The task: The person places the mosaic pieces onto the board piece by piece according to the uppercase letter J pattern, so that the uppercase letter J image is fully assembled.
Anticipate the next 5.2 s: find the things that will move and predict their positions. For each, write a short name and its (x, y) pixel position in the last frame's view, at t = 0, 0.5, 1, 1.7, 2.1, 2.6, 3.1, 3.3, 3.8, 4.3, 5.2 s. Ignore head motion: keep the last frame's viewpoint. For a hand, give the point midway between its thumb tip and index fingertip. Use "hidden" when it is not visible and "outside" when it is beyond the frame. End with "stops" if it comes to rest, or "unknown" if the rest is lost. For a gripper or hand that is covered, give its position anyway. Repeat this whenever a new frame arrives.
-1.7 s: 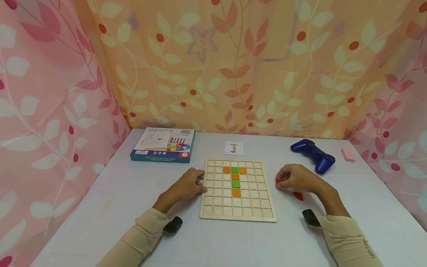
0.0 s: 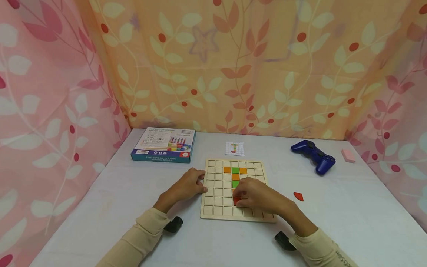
red quarter-circle mosaic piece: (298, 197) (298, 197) (298, 197) (298, 195) (297, 195) (298, 196) (299, 195) (294, 194) (269, 191) (246, 193) (227, 198)
right hand: (234, 203) (234, 202) (238, 197) (280, 193) (293, 197) (298, 200) (297, 199) (291, 198) (267, 193) (244, 196) (225, 203)

